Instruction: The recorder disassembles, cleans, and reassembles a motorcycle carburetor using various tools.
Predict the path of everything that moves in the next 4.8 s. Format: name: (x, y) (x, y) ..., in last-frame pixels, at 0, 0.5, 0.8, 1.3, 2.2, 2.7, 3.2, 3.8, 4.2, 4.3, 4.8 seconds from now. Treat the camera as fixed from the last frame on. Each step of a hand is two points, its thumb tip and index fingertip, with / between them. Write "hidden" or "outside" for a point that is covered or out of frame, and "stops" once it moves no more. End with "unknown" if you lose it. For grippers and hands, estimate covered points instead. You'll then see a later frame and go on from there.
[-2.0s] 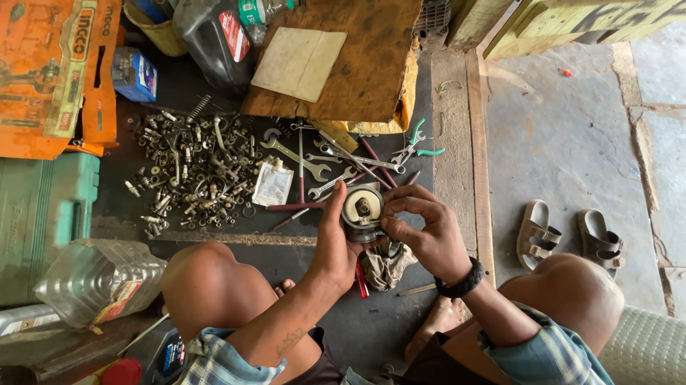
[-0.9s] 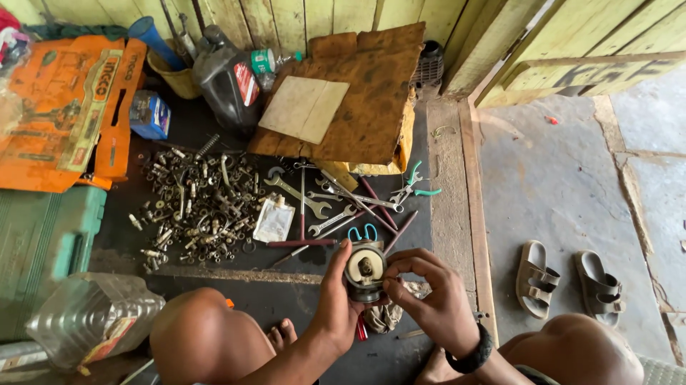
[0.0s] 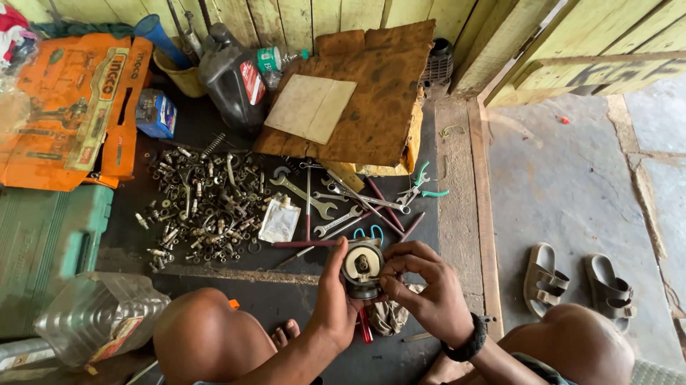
thin metal float pin: (375, 278) (376, 280) (377, 280) (375, 274) (379, 279) (382, 279) (425, 251) (422, 248) (414, 258) (412, 260) (401, 273)
right hand: (383, 284)/(386, 274) (385, 287)/(386, 278) (386, 286)/(388, 277) (388, 278)/(387, 266) (385, 286)/(383, 272) (391, 286)/(389, 273) (441, 248)/(441, 254) (430, 252)/(420, 244) (425, 271)/(418, 244) (417, 280)/(406, 259) (407, 287)/(392, 263)

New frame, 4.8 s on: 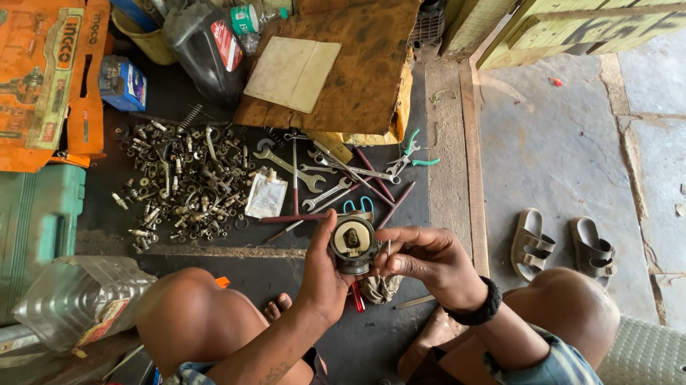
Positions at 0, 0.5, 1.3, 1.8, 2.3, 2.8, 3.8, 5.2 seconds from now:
thin metal float pin: (389, 248) (383, 247) (387, 238) (386, 245) (389, 236) (408, 233) hidden hidden
right hand: (395, 262)/(379, 238) (394, 265)/(388, 249) (397, 246)/(386, 230) (392, 256)/(387, 241) (395, 245)/(382, 225) (418, 214)/(398, 198) (413, 222)/(389, 209) (368, 275)/(367, 216)

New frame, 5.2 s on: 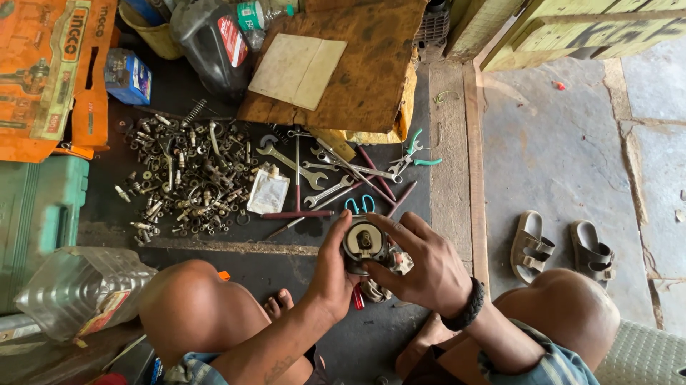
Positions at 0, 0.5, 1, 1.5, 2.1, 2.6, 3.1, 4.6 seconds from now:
cream plastic carburetor float: (366, 240) (364, 238) (369, 241) (377, 237) (383, 224) (397, 224) stops
right hand: (371, 272)/(372, 213) (368, 260)/(371, 216) (373, 267)/(381, 225) (382, 260)/(392, 218) (403, 224)/(385, 229) (405, 230)/(394, 233) (406, 225)/(393, 232) (411, 220)/(396, 233)

